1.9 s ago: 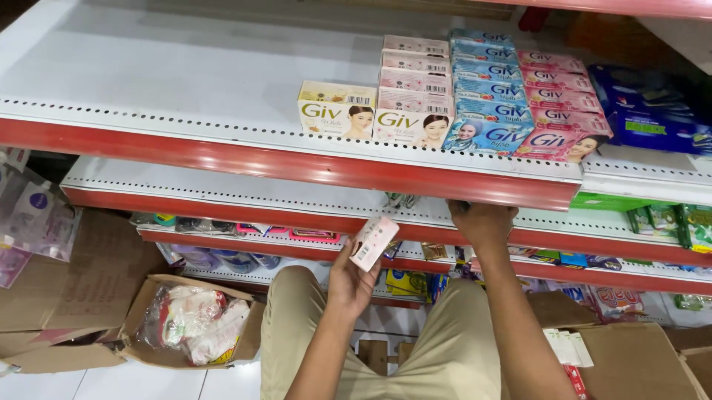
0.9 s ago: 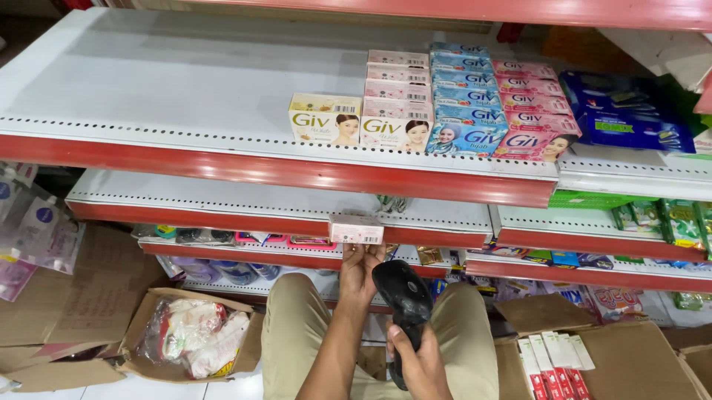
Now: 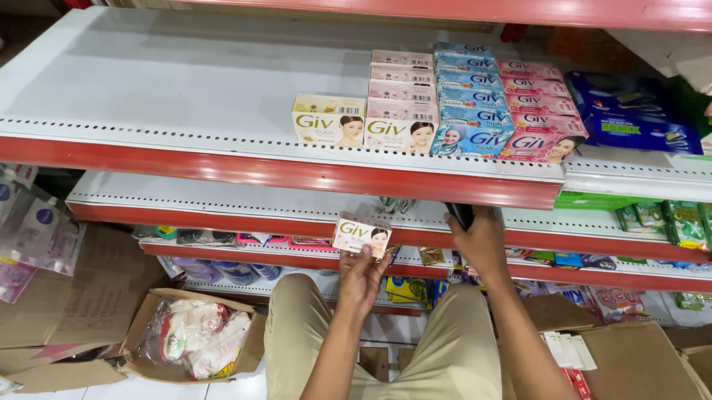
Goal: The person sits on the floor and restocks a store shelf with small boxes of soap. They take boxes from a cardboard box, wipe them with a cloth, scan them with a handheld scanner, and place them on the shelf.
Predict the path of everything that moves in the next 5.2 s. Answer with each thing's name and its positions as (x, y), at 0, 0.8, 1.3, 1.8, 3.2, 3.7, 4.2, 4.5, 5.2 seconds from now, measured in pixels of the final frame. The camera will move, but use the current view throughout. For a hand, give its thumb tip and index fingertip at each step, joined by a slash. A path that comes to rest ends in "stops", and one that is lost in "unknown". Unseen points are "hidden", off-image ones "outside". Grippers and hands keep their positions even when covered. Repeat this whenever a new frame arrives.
pale pink Giv soap box: (362, 237) (392, 226) (433, 51) (418, 53) (398, 62) stops
black handheld barcode scanner: (461, 216) (462, 232) stops
pale pink Giv soap box: hidden hidden hidden hidden hidden outside outside outside (358, 288)
green checked cloth: (396, 204) (396, 204) (396, 204) (396, 204) (396, 204) (396, 204) (396, 204) (396, 204) (404, 234)
left hand: (367, 246)/(359, 230) (403, 246)/(378, 214) (438, 130)/(429, 100) (442, 101)/(416, 73) (516, 283)/(519, 265) outside/(537, 398) outside/(522, 394) (555, 397)/(552, 389) (319, 279)/(342, 264)
right hand: (448, 215)/(464, 195) (417, 245)/(412, 201) (469, 64)/(481, 40) (461, 43)/(470, 23) (502, 317)/(499, 303) outside outside outside (391, 224)/(400, 202)

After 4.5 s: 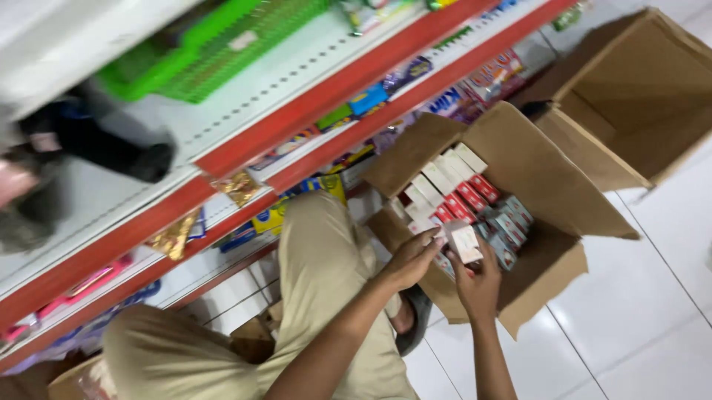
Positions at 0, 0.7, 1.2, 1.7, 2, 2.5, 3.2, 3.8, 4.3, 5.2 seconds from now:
black handheld barcode scanner: (111, 148) (111, 148) (111, 148) (111, 148) (111, 148) (111, 148) (111, 148) (111, 148) (111, 148) (116, 203)
pale pink Giv soap box: (463, 241) (97, 361) (95, 379) (97, 378) (80, 378) (106, 379) (74, 365) (39, 383) (67, 368) (39, 353)
green checked cloth: (28, 211) (79, 261) outside outside outside outside outside outside outside outside
left hand: (440, 241)/(441, 228) outside/(44, 358) outside/(32, 361) outside/(40, 348) outside/(58, 338) (38, 388)/(69, 331) outside/(41, 336) (62, 391)/outside outside/(32, 348) (19, 393)/(4, 363)
right hand: (451, 254)/(471, 233) (33, 273)/(17, 229) outside (45, 398)/(16, 352) outside outside outside outside (156, 371)/(95, 378) (99, 191)/(92, 146)

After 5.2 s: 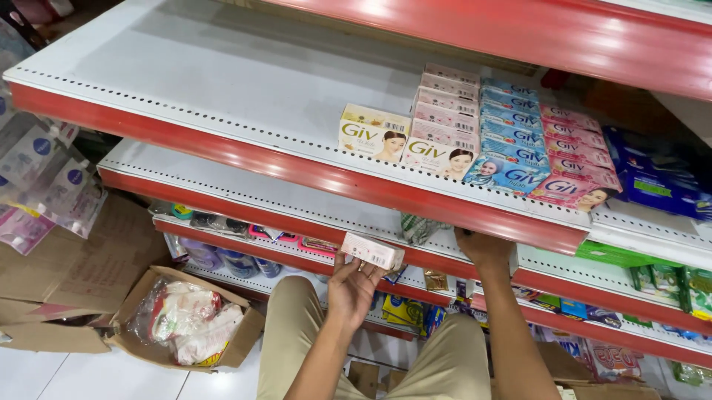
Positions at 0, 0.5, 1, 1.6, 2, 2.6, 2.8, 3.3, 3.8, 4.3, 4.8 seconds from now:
black handheld barcode scanner: (465, 232) (440, 303) (407, 324) (417, 320) (486, 249) (489, 236) stops
pale pink Giv soap box: (372, 252) (378, 248) (372, 249) (374, 246) (385, 251) (399, 260) (432, 268) (501, 91) (470, 24) (472, 44) (459, 44)
left hand: (358, 261)/(353, 240) (366, 257)/(355, 240) (365, 258)/(345, 245) (366, 255)/(347, 243) (367, 248)/(367, 243) (385, 247)/(383, 243) (427, 261)/(409, 242) (483, 165)/(471, 133) (517, 149)/(469, 99) (521, 151)/(472, 97) (514, 146)/(467, 94)
right hand: (457, 219)/(474, 204) (431, 330)/(433, 320) (395, 359)/(401, 329) (406, 356)/(411, 326) (472, 248)/(495, 230) (453, 256)/(460, 249) (449, 285)/(450, 229) (510, 119)/(541, 74) (495, 30)/outside (486, 44)/(491, 22) (480, 49)/(475, 37)

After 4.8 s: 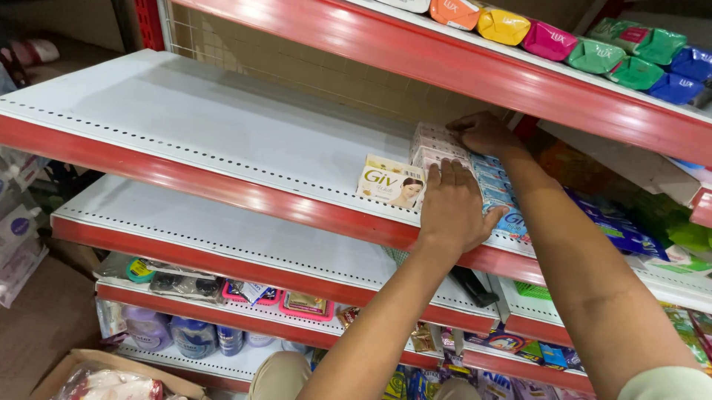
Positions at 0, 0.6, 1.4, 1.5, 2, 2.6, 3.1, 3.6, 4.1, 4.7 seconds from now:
pale pink Giv soap box: (437, 132) (465, 154) stops
left hand: (505, 211)/(460, 168) (510, 208)/(461, 168) outside outside outside outside outside outside outside outside
right hand: (455, 137)/(449, 128) (469, 139)/(457, 129) outside outside outside outside outside outside outside outside

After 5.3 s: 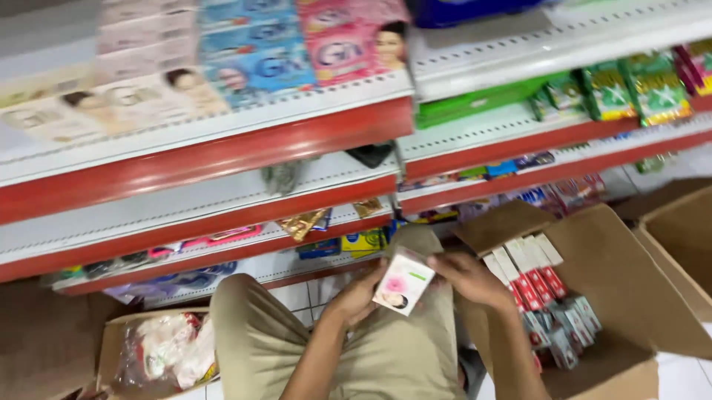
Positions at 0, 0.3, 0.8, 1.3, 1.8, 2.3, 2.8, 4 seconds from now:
black handheld barcode scanner: (370, 154) (370, 154) (370, 154) (370, 154) (370, 154) (370, 154) (370, 154) (346, 156)
green checked cloth: (284, 177) (259, 170) (196, 254) (201, 248) (285, 244) (305, 276) (193, 298) (257, 175)
white Shinzui soap box with pink flower: (403, 282) (268, 265) (252, 273) (270, 268) (254, 261) (234, 249) hidden (229, 232)
left hand: (392, 265)/(414, 274) (245, 264)/(280, 243) (236, 250)/(251, 232) (260, 244)/(261, 220) (235, 243)/(258, 233) (234, 257)/(234, 226) (223, 243)/(258, 233) (232, 247)/(253, 238)
right hand: (431, 264)/(426, 274) (256, 168)/(263, 130) (235, 275)/(209, 244) (251, 260)/(231, 223) (310, 237)/(301, 204) (325, 278)/(314, 256) (281, 310)/(222, 295) (348, 162)/(359, 142)

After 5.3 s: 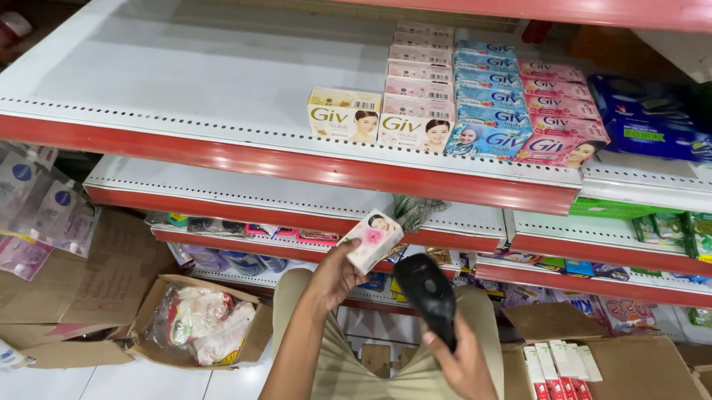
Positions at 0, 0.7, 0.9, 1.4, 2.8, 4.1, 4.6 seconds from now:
black handheld barcode scanner: (427, 292) (469, 203) (487, 206) (487, 206) (487, 206) (487, 206) hidden
white Shinzui soap box with pink flower: (372, 241) (340, 235) (325, 232) (287, 114) (303, 111) hidden hidden
left hand: (354, 237)/(370, 241) (322, 242)/(307, 227) (306, 235)/(290, 219) (262, 109)/(247, 105) (294, 125)/(270, 111) outside outside/(526, 397)
right hand: (429, 336)/(430, 318) (459, 200)/(473, 178) (421, 236)/(431, 229) (369, 127)/(366, 103) (374, 128)/(369, 108) outside (503, 381)/(518, 384)

